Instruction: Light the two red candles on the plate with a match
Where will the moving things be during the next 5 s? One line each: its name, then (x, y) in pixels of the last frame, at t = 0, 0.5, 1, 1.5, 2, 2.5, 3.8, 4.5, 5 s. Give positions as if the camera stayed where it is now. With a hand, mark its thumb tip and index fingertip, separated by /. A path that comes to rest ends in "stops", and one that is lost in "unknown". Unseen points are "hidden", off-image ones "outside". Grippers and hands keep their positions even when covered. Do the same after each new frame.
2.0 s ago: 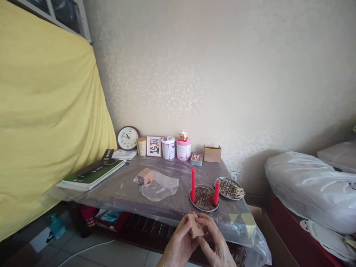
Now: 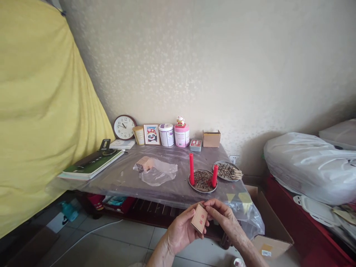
small brown matchbox: (199, 218) (198, 218) (198, 217) (197, 218) (197, 222) (198, 226) (198, 229) (197, 227) (197, 222)
left hand: (194, 209)/(204, 204) (194, 208)/(204, 206) (193, 209)/(203, 210) (197, 212)/(205, 208) (197, 214)/(202, 207) (199, 218)/(206, 212) (198, 224)/(208, 217) (199, 225)/(209, 219) (196, 218)/(201, 208)
right hand: (206, 206)/(204, 209) (206, 206)/(205, 209) (207, 204)/(207, 207) (207, 205)/(206, 210) (206, 210)/(203, 214) (205, 215)/(202, 218) (206, 221)/(203, 225) (206, 223)/(205, 228) (212, 218)/(206, 220)

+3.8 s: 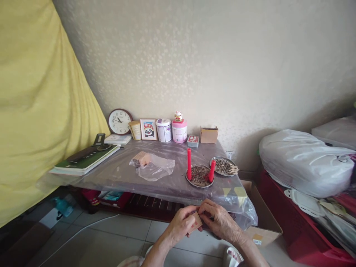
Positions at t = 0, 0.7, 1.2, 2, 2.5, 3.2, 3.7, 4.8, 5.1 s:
small brown matchbox: (195, 222) (194, 221) (194, 215) (188, 205) (186, 203) (187, 203) (188, 204) (191, 204) (195, 201)
left hand: (195, 218)/(205, 211) (196, 218)/(205, 212) (193, 212)/(198, 202) (187, 202)/(188, 193) (185, 198)/(184, 192) (186, 198)/(185, 193) (186, 198)/(185, 198) (190, 200)/(191, 195) (195, 204)/(195, 195)
right hand: (203, 214)/(200, 218) (203, 216)/(201, 221) (208, 212)/(203, 213) (198, 205)/(199, 207) (194, 210)/(193, 212) (195, 211)/(194, 215) (195, 210)/(195, 213) (198, 209)/(200, 210) (202, 205)/(205, 207)

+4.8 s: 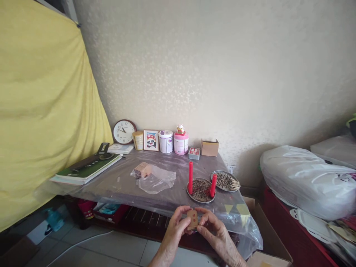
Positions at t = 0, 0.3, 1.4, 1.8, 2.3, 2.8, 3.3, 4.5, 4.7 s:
small brown matchbox: (192, 220) (196, 217) (197, 218) (197, 218) (198, 218) (195, 214) (200, 218) (198, 214) (198, 214)
wooden match: hidden hidden hidden hidden hidden (212, 211) (207, 212) (204, 213) (204, 213)
left hand: (191, 216)/(191, 210) (196, 221)/(196, 210) (198, 225)/(197, 212) (199, 225)/(198, 213) (200, 225)/(199, 214) (194, 220)/(195, 211) (198, 221)/(200, 213) (198, 219)/(199, 210) (199, 220)/(200, 210)
right hand: (198, 227)/(201, 228) (204, 222)/(206, 224) (205, 222)/(206, 225) (204, 222)/(206, 224) (205, 222)/(207, 225) (218, 209)/(218, 207) (212, 213)/(209, 212) (209, 218)/(205, 213) (208, 218)/(204, 212)

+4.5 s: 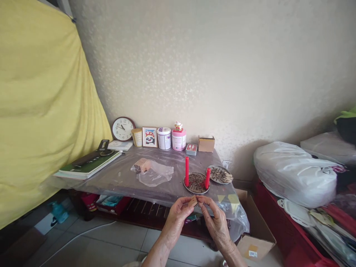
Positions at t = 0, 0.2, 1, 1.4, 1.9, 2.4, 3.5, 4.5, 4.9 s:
wooden match: (198, 201) (198, 201) (197, 202) (197, 201) (199, 201) (199, 200) (198, 200) (203, 192) (198, 195)
left hand: (192, 206)/(194, 199) (193, 207)/(194, 199) (192, 205)/(193, 200) (192, 205)/(194, 201) (192, 206)/(194, 202) (192, 206)/(194, 201) (191, 203)/(193, 200) (186, 201)/(189, 198) (186, 201)/(189, 199)
right hand: (202, 206)/(198, 201) (201, 205)/(198, 201) (201, 207)/(197, 203) (202, 207)/(197, 204) (204, 206)/(200, 202) (204, 205)/(201, 201) (202, 204)/(200, 201) (208, 196)/(205, 194) (205, 200)/(203, 196)

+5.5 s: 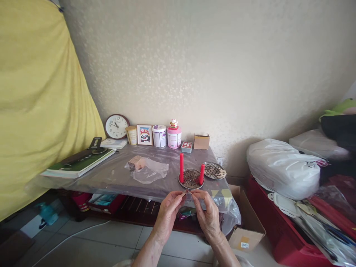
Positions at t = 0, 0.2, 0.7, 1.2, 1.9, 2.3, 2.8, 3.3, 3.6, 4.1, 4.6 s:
wooden match: (190, 192) (194, 194) (199, 187) (198, 188) (200, 188) (200, 188) (201, 188) (204, 187) (213, 189) (223, 176) (221, 175)
right hand: (196, 198)/(193, 198) (197, 199)/(193, 198) (204, 191)/(203, 190) (203, 191)/(202, 192) (206, 190)/(205, 192) (205, 190)/(204, 192) (206, 190)/(205, 192) (209, 189)/(207, 190) (218, 190)/(217, 191) (227, 177)/(226, 178) (224, 176)/(222, 178)

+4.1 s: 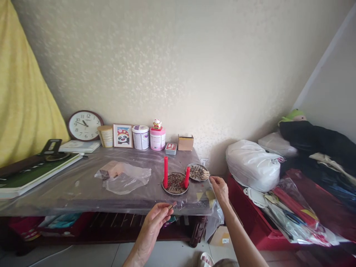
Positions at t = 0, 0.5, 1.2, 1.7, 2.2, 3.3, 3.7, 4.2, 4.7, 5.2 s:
small brown matchbox: (171, 208) (171, 207) (172, 208) (172, 210) (168, 210) (169, 213) (173, 218) (172, 218) (169, 225) (170, 231)
left hand: (167, 208)/(170, 206) (168, 207)/(170, 207) (171, 211)/(171, 206) (165, 209)/(167, 201) (164, 208)/(168, 203) (164, 207)/(173, 204) (169, 210)/(178, 210) (169, 211)/(177, 212) (168, 216)/(176, 214) (170, 222)/(178, 220)
right hand: (211, 177)/(210, 179) (207, 176)/(206, 178) (193, 194)/(191, 196) (176, 218)/(175, 207) (173, 220)/(171, 205) (182, 202)/(180, 201) (180, 205)/(180, 207) (181, 205)/(181, 207) (179, 217)/(175, 222) (179, 225)/(176, 230)

